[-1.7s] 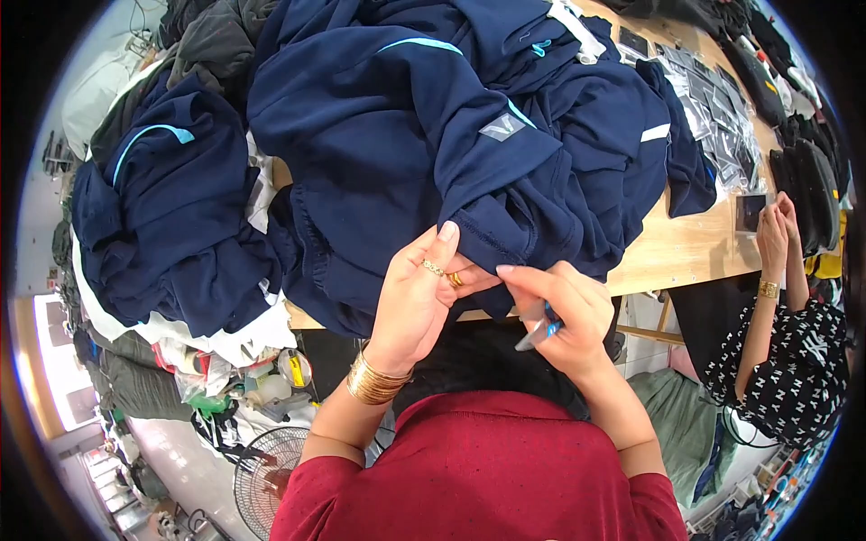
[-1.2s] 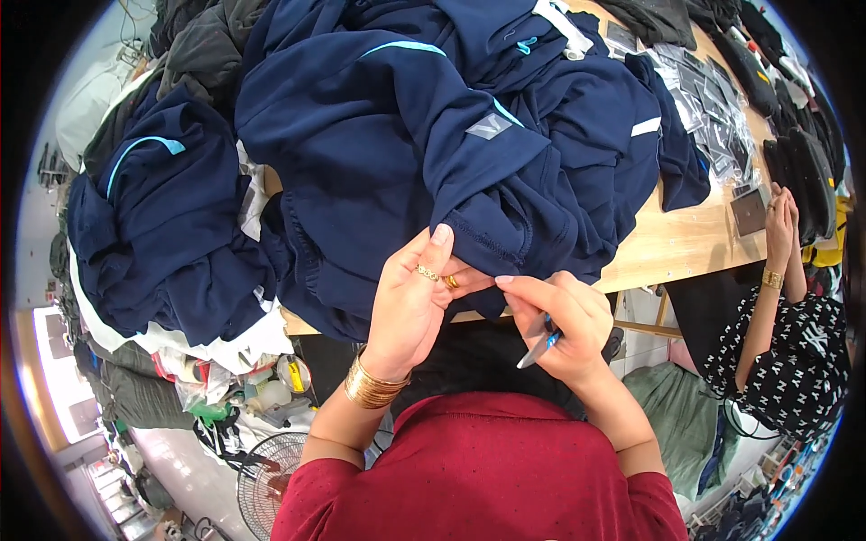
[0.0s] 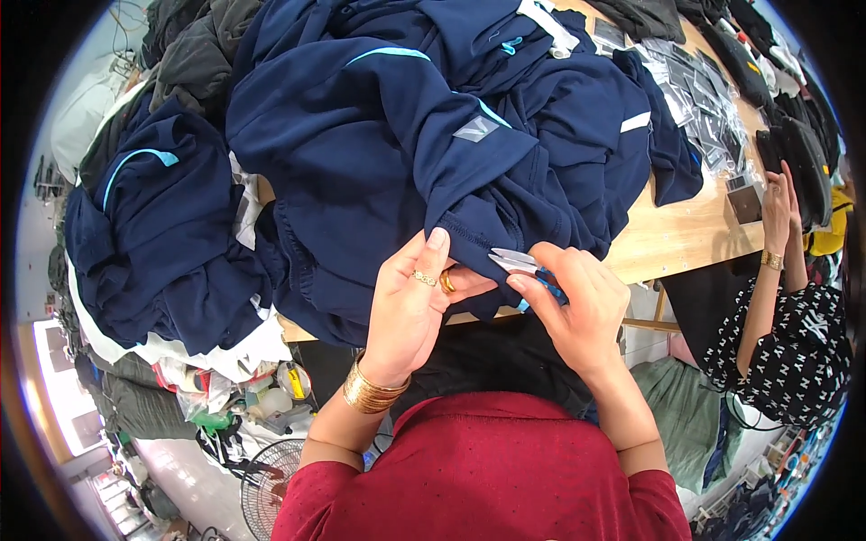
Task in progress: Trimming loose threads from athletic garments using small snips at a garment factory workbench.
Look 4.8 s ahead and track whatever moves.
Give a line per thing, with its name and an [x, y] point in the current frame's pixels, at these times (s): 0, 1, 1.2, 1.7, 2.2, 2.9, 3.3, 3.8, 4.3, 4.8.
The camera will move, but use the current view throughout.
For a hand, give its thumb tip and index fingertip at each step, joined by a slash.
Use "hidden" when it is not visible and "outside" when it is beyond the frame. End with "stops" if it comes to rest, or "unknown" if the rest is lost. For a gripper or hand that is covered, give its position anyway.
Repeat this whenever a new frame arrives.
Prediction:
blue-handled thread snips: [528, 269] [560, 287] [538, 289] [575, 277] [632, 257] [535, 268] [561, 246] [571, 258] [551, 276] [536, 271]
left hand: [430, 230]/[477, 231] [433, 232]/[477, 230] [440, 231]/[480, 231] [433, 229]/[476, 227] [440, 229]/[481, 233] [440, 232]/[483, 232] [438, 222]/[474, 211] [491, 263]/[500, 242] [485, 262]/[496, 243] [490, 263]/[503, 247]
right hand: [510, 279]/[536, 254] [515, 283]/[532, 238] [524, 273]/[512, 247] [531, 264]/[542, 246] [580, 240]/[576, 246] [517, 279]/[541, 258] [511, 253]/[518, 239] [527, 253]/[527, 240] [526, 286]/[548, 256] [520, 280]/[543, 260]

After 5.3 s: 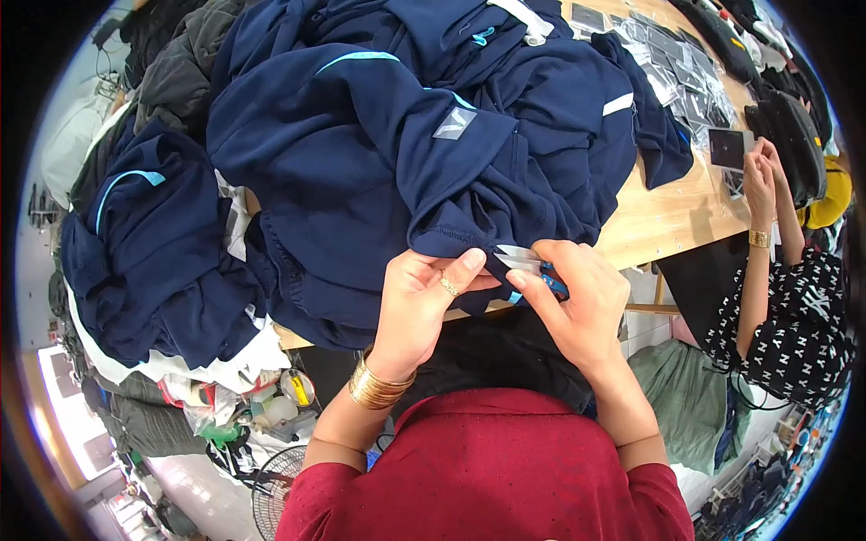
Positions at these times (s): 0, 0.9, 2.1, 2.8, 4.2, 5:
blue-handled thread snips: [532, 268] [530, 265] [508, 266] [511, 262] [552, 203] [573, 82]
navy shorts with light blue stripes: [360, 177] [360, 177] [359, 181] [358, 180] [360, 192] [392, 198]
left hand: [471, 256]/[485, 245] [474, 255]/[487, 242] [438, 258]/[451, 249] [443, 259]/[461, 259] [332, 250]/[331, 237] [281, 149]/[296, 158]
right hand: [511, 274]/[537, 253] [509, 271]/[536, 257] [486, 275]/[512, 256] [497, 268]/[520, 248] [527, 203]/[545, 190] [539, 84]/[535, 91]

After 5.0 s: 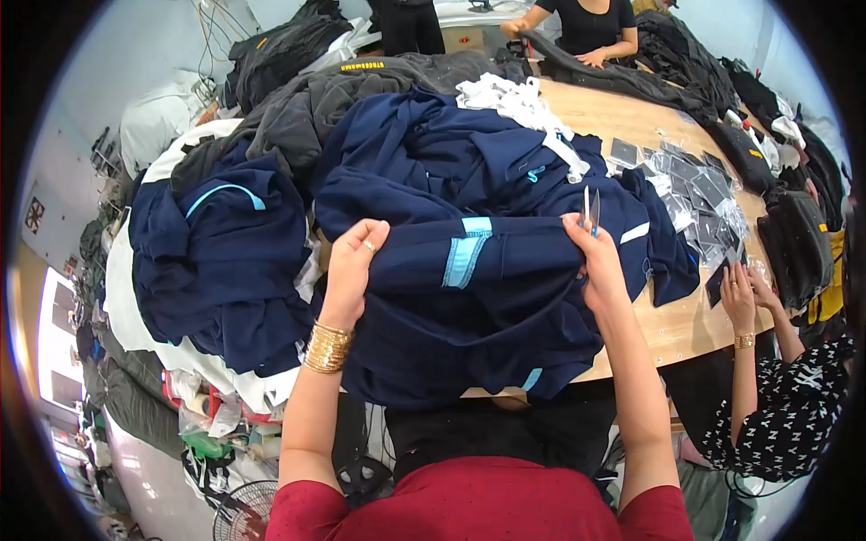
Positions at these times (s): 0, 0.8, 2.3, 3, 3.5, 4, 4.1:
blue-handled thread snips: [591, 216] [551, 268] [596, 336] [569, 340] [563, 333] stops
left hand: [384, 227]/[392, 236] [476, 292]/[475, 268] [536, 317]/[540, 302] stops
right hand: [567, 217]/[564, 223] [523, 265]/[520, 271] [562, 325]/[571, 312] [552, 344]/[569, 332] [549, 337]/[566, 333] stops

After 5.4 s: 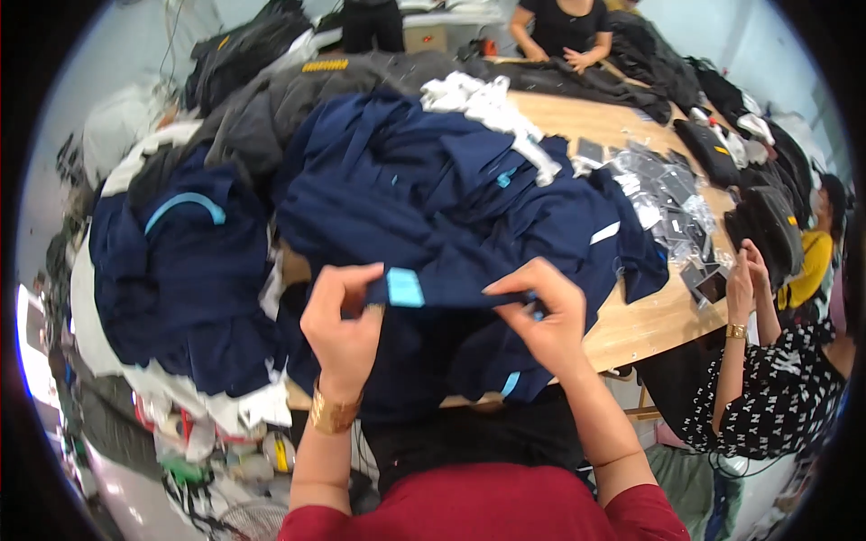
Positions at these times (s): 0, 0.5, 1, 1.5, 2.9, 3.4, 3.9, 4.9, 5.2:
blue-handled thread snips: [533, 306] [599, 309] [627, 311] [616, 307] [623, 320] stops
navy shorts with light blue stripes: [419, 284] [412, 297] [406, 301] [421, 306] [411, 301] [440, 296] [520, 340] [552, 381] [532, 367]
left hand: [377, 297]/[378, 276] [385, 322]/[368, 319] [315, 312]/[314, 302] [452, 261]/[452, 252] [307, 241]/[306, 231] [374, 266]/[357, 227] [462, 344]/[488, 287] [625, 537]/[615, 517] [529, 325]/[551, 333]
right hand: [501, 308]/[499, 293] [550, 313]/[551, 292] [618, 323]/[628, 307] [614, 316]/[624, 301] [693, 358]/[702, 361] [576, 352]/[584, 326] [505, 423]/[478, 389] [585, 353]/[588, 329] [563, 364]/[570, 350]

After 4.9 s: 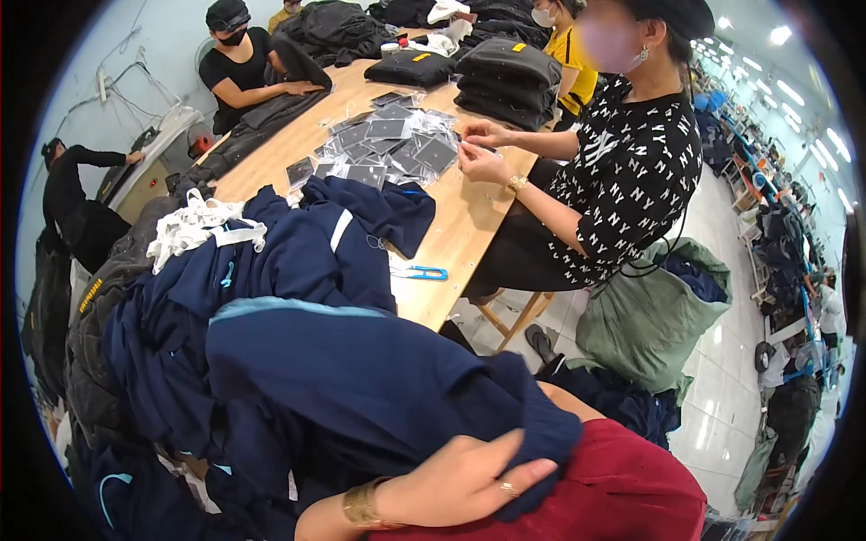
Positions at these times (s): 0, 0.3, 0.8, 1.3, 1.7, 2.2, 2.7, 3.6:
navy shorts with light blue stripes: [379, 392] [364, 393] [526, 300] [460, 411] [488, 385] [482, 379] [534, 393] [489, 328]
left hand: [547, 471]/[522, 459] [274, 398]/[300, 384] [426, 370]/[406, 348] [480, 409]/[486, 390] [436, 382]/[429, 355] [472, 368]/[482, 356] [569, 460]/[526, 446] [451, 331]/[461, 310]
right hand: [390, 343]/[383, 319] [388, 364]/[391, 344] [486, 319]/[486, 307] [508, 392]/[496, 375] [555, 356]/[546, 361] [491, 380]/[483, 378] [490, 364]/[486, 345] [557, 334]/[549, 283]

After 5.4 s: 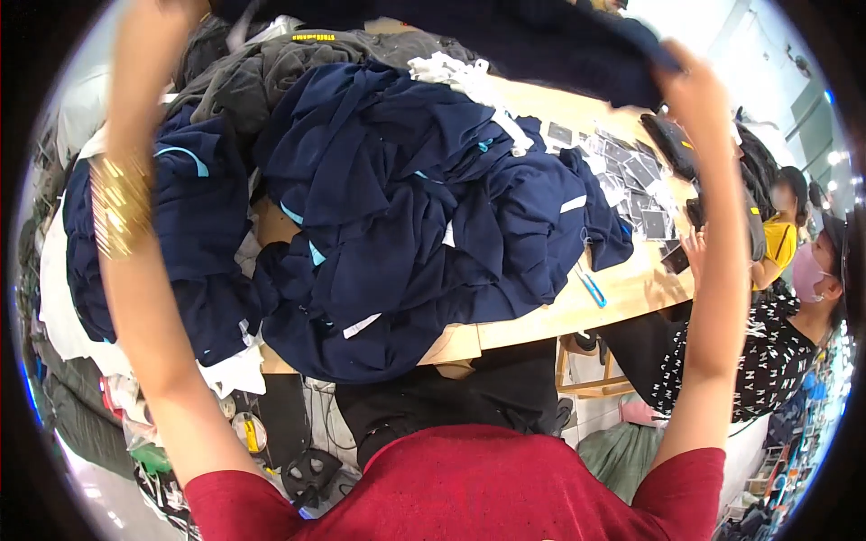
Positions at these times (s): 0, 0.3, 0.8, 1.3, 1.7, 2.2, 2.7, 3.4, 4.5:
blue-handled thread snips: [591, 287] [591, 287] [591, 287] [591, 288] [612, 292] [478, 267] [447, 259] [451, 270] [465, 274]
navy shorts with light blue stripes: [514, 34] [403, 168] [398, 196] [399, 206] [394, 202] [394, 197] [397, 205] stops
left hand: outside [307, 266]/[303, 227] [317, 302]/[300, 262] [404, 317]/[406, 297] [379, 274]/[393, 270] [396, 273]/[401, 281] [407, 288]/[409, 282] [407, 286]/[411, 284] [409, 282]/[420, 289]
right hand: [657, 67]/[656, 52] [538, 273]/[544, 242] [531, 285]/[541, 259] [591, 295]/[596, 287] [619, 291]/[609, 289] [441, 272]/[441, 258] [421, 274]/[426, 266] [429, 277]/[431, 261] [450, 293]/[468, 262]

